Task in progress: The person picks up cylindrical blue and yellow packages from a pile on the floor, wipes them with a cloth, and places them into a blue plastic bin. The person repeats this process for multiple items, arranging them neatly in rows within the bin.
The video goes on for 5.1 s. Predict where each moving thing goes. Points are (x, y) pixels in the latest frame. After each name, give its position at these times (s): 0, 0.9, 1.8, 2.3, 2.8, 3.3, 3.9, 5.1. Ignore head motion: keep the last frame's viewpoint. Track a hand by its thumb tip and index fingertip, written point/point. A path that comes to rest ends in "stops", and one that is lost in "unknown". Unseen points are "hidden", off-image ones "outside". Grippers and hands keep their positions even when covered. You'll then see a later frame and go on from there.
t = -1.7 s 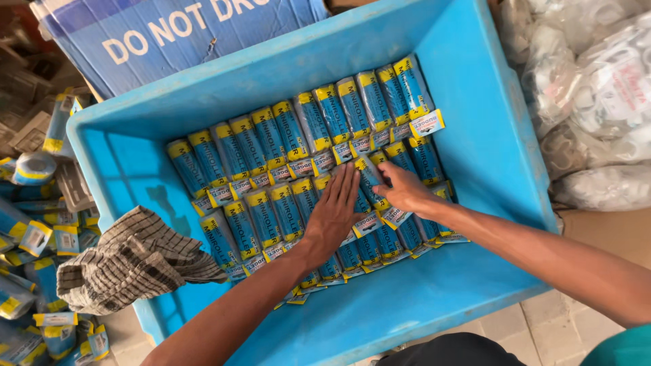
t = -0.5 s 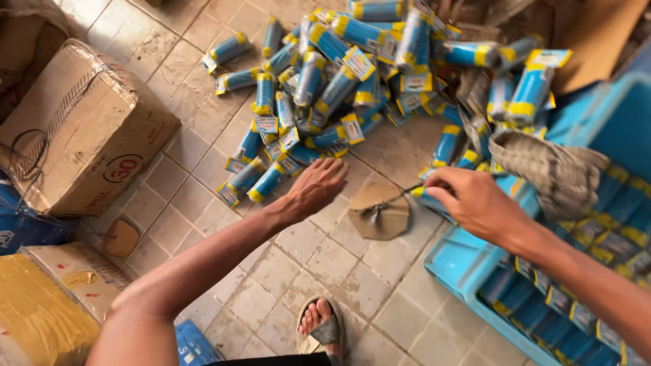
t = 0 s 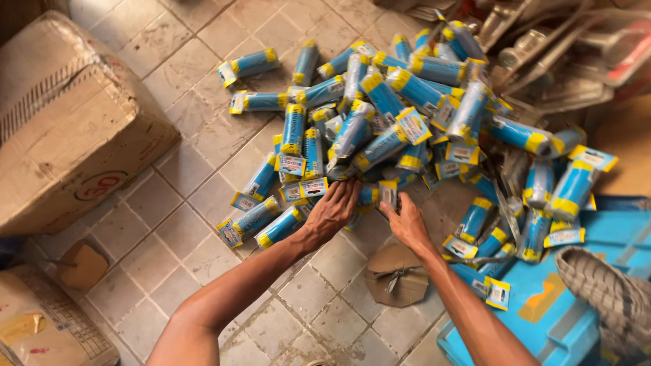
checkered cloth: (608, 295) (608, 295) (588, 269) (590, 328) (575, 313) (616, 319) (599, 315) (576, 304)
blue and yellow roller package: (369, 194) (536, 320) (583, 334) (592, 340) (601, 347) (611, 355) (639, 365) (575, 316)
left hand: (351, 199)/(361, 183) (497, 312)/(497, 294) (510, 293)/(543, 280) (532, 314)/(528, 304) (542, 314)/(554, 304) (545, 315)/(559, 300) (562, 329)/(579, 302) (530, 304)/(540, 281)
right hand: (383, 206)/(393, 201) (542, 324)/(569, 254) (591, 304)/(609, 267) (573, 349)/(588, 326) (570, 333)/(562, 304) (593, 336)/(602, 305) (563, 334)/(585, 292) (573, 326)/(565, 294)

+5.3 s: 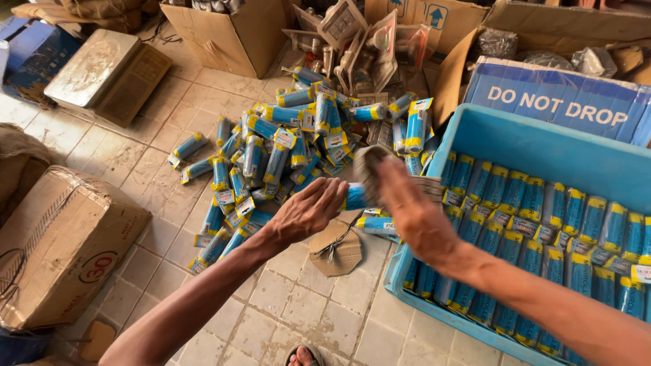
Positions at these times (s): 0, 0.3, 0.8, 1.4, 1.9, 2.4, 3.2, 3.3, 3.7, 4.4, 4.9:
checkered cloth: (392, 178) (406, 185) (391, 213) (405, 179) (424, 192) stops
blue and yellow roller package: (355, 196) (360, 201) (385, 190) (358, 200) (384, 213) (562, 257) (624, 295) (616, 294) (613, 290) (596, 293) (605, 291)
left hand: (341, 202)/(345, 187) (337, 209)/(345, 189) (343, 210)/(350, 192) (327, 214)/(331, 192) (353, 221)/(361, 198) (529, 249)/(556, 217) (596, 306)/(623, 277) (585, 310)/(607, 277) (578, 316)/(602, 281) (577, 312)/(598, 279) (567, 307)/(599, 278)
right hand: (395, 204)/(375, 180) (410, 203)/(387, 181) (379, 217)/(358, 207) (406, 201)/(405, 166) (387, 228)/(383, 197) (520, 257)/(511, 229) (595, 316)/(616, 283) (587, 322)/(606, 283) (579, 308)/(606, 282) (587, 325)/(579, 295) (595, 321)/(594, 285)

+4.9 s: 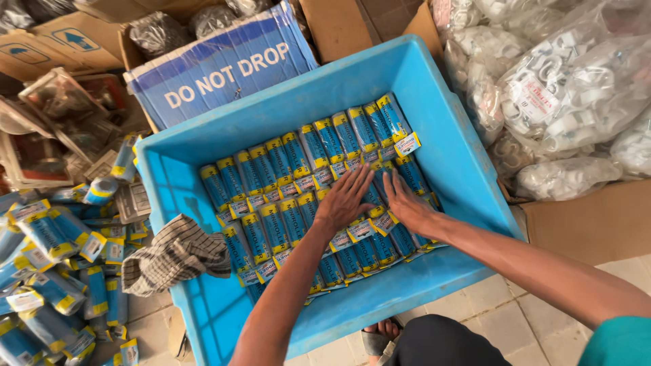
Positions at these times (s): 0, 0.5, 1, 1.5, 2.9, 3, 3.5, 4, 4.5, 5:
checkered cloth: (175, 256) (175, 256) (175, 256) (175, 256) (175, 256) (175, 256) (160, 257) (102, 336) (109, 329) (111, 302)
blue and yellow roller package: (376, 190) hidden hidden hidden hidden hidden (308, 254) stops
blue and yellow roller package: (56, 320) (56, 320) (56, 320) (61, 313) (95, 327) (96, 323) outside (77, 362) (75, 359) (74, 355)
left hand: (376, 212)/(375, 175) (254, 317)/(235, 287) (110, 362)/(86, 353) (70, 313)/(27, 313) outside outside outside outside outside outside
right hand: (400, 202)/(380, 179) (274, 292)/(225, 265) (155, 341)/(106, 337) (96, 335)/(67, 320) (118, 295)/(134, 298) (122, 296)/(143, 296) (177, 252)/(165, 242) (128, 341)/(81, 364) (122, 347)/(78, 362) (148, 306)/(102, 317)

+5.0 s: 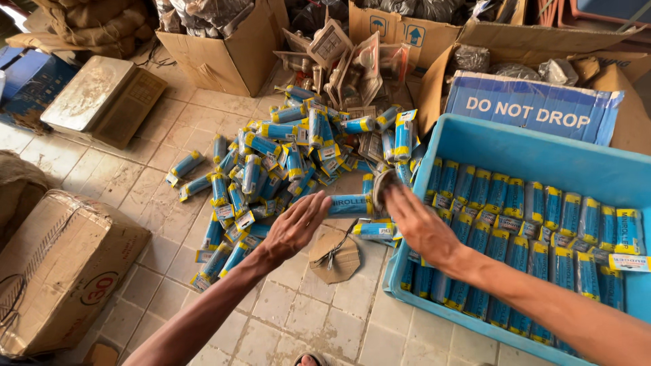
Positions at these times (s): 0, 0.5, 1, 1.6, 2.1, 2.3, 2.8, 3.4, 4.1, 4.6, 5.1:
checkered cloth: (392, 193) (399, 211) (387, 220) (435, 242) (441, 252) (470, 230) (406, 207) (404, 181) (389, 199) (433, 175) (398, 203)
blue and yellow roller package: (348, 205) (356, 216) (368, 209) (381, 201) (380, 205) (377, 200) (361, 202) (356, 197) (347, 207) (356, 210) (368, 213)
left hand: (318, 214)/(332, 204) (336, 224)/(346, 214) (338, 214)/(349, 206) (348, 213)/(355, 193) (348, 210)/(362, 200) (343, 205)/(355, 194) (343, 208)/(355, 201) (332, 204)/(341, 196) (321, 217)/(331, 209) (322, 224)/(331, 208) (333, 222)/(343, 208)
right hand: (399, 215)/(379, 198) (395, 230)/(373, 211) (386, 236)/(362, 221) (417, 205)/(407, 190) (411, 210)/(415, 223) (435, 188)/(445, 201) (402, 223)/(383, 203) (403, 209)/(385, 184) (392, 222)/(371, 201) (428, 192)/(411, 170) (406, 208)/(397, 188)

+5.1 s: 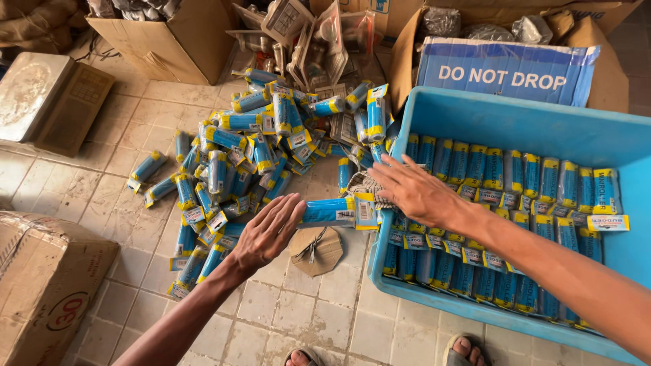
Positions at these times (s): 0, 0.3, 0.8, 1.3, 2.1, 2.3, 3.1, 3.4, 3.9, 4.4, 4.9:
checkered cloth: (371, 188) (391, 191) stops
blue and yellow roller package: (331, 211) (347, 209) (515, 216) (587, 257) (565, 251) (559, 250) hidden hidden hidden hidden hidden
blue and yellow roller package: (239, 229) (239, 229) (239, 229) (239, 229) (239, 229) (239, 229) (239, 229) (239, 229) (239, 229) (243, 234) (270, 217)
left hand: (298, 222)/(307, 205) (325, 222)/(334, 202) (505, 212)/(512, 175) (603, 241)/(597, 223) (548, 278)/(571, 245) (537, 278)/(566, 244) (405, 259)/(415, 233) (285, 271)/(289, 255) (245, 253)/(249, 233) (243, 241)/(247, 226) (260, 229)/(263, 213)
right hand: (378, 195)/(368, 173) (371, 236)/(363, 197) (510, 246)/(517, 209) (581, 278)/(602, 255) (568, 270)/(572, 243) (566, 264)/(568, 243) (441, 244)/(436, 233) (332, 255)/(330, 253) (278, 258)/(264, 238) (276, 239)/(265, 228) (315, 213)/(322, 227)

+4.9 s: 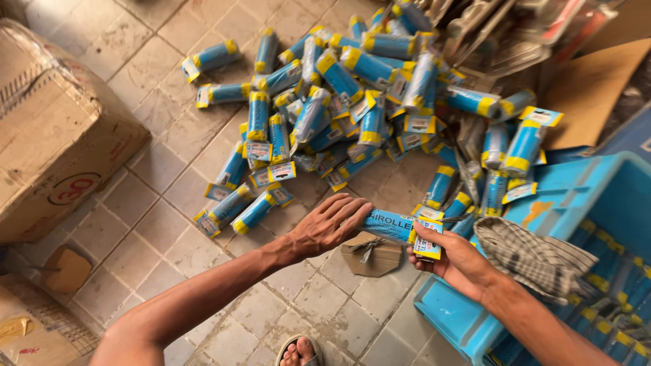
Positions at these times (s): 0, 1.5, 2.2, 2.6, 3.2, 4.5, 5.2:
checkered cloth: (534, 256) (563, 247) (562, 278) (541, 268) (556, 332) (622, 356) (557, 261)
blue and yellow roller package: (392, 226) (563, 299) (551, 305) (543, 280) (555, 295) (501, 270) (515, 269)
left hand: (361, 225)/(371, 206) (471, 271)/(485, 259) (471, 281)/(472, 269) (455, 258)/(472, 246) (479, 284)/(513, 271) (426, 234)/(456, 231) (446, 249)/(457, 232)
right hand: (415, 224)/(408, 240) (558, 262)/(558, 228) (543, 287)/(518, 254) (554, 280)/(533, 245) (547, 265)/(530, 254) (592, 286)/(562, 275) (551, 281)/(542, 246)

